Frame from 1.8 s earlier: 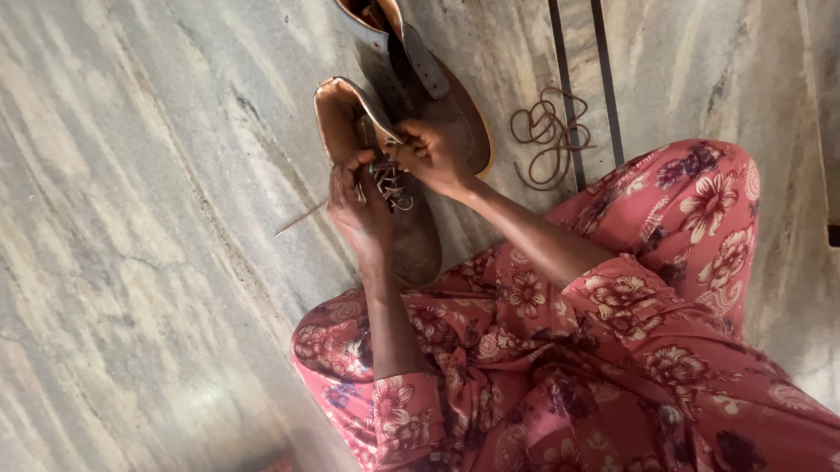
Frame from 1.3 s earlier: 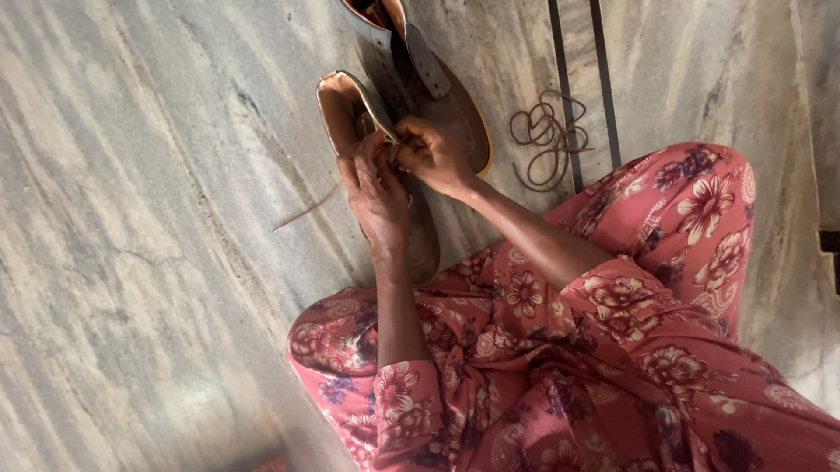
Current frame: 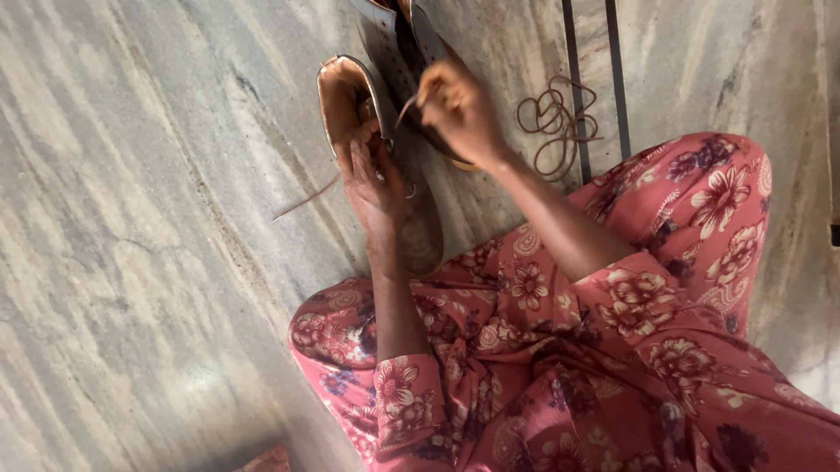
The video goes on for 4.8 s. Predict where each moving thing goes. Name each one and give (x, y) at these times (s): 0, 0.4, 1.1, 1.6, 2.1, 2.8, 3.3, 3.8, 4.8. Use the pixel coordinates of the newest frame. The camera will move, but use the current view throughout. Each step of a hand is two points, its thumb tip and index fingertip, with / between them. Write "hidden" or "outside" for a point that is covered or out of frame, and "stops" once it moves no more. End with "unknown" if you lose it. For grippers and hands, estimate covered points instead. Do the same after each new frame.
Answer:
brown shoelace: (403, 157) (422, 118) (390, 178) (392, 183) (391, 186) (357, 182) (385, 189) (371, 156) (404, 174)
left hand: (377, 149)/(373, 124) (387, 152)/(384, 133) (359, 157)/(358, 157) (371, 172)/(371, 156) (371, 174)/(367, 154) (240, 209)/(233, 205) (364, 183)/(356, 167) (248, 200)/(236, 192) (380, 155)/(374, 123)
right hand: (432, 91)/(424, 92) outside (389, 143)/(373, 137) (385, 161)/(374, 139) (378, 164)/(363, 139) (380, 146)/(378, 124) (388, 143)/(395, 122) (410, 128)/(398, 85) (402, 127)/(405, 129)

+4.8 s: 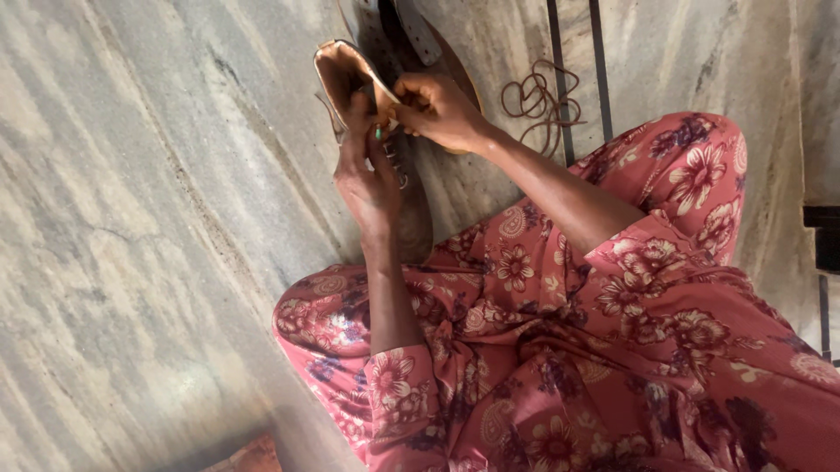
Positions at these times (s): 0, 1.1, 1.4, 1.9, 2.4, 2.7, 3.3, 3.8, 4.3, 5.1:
left hand: (368, 138)/(361, 104) (371, 135)/(373, 116) (383, 136)/(387, 120) (378, 136)/(376, 120) (366, 131)/(363, 119) stops
right hand: (389, 111)/(392, 113) (392, 122)/(388, 118) (398, 107)/(392, 115) (389, 117)/(385, 120) (386, 135)/(387, 130) (388, 143)/(391, 130) (390, 131)/(386, 129) (390, 132)/(388, 128) (387, 136)/(392, 130) (386, 143)/(394, 129)

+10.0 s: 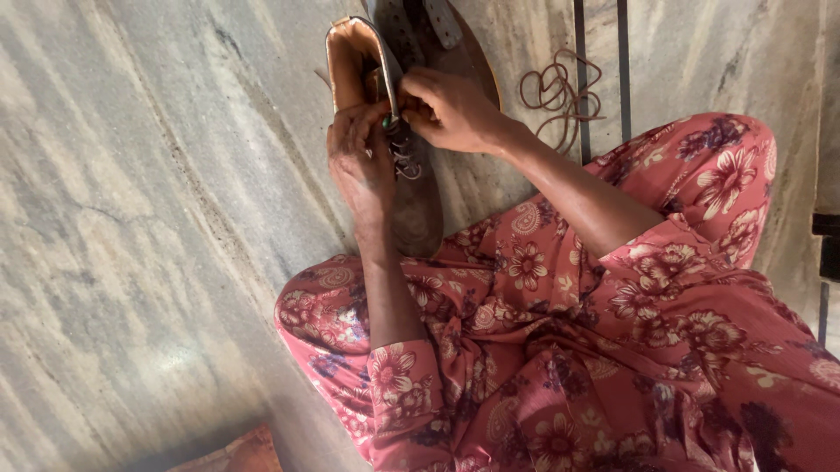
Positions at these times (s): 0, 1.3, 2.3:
brown shoelace: (403, 151) (403, 111) (389, 109)
left hand: (376, 126)/(381, 105) (387, 115)/(383, 87) (338, 143)/(311, 102)
right hand: (409, 119)/(410, 103) (419, 110)/(406, 98) (589, 39)/(590, 33)

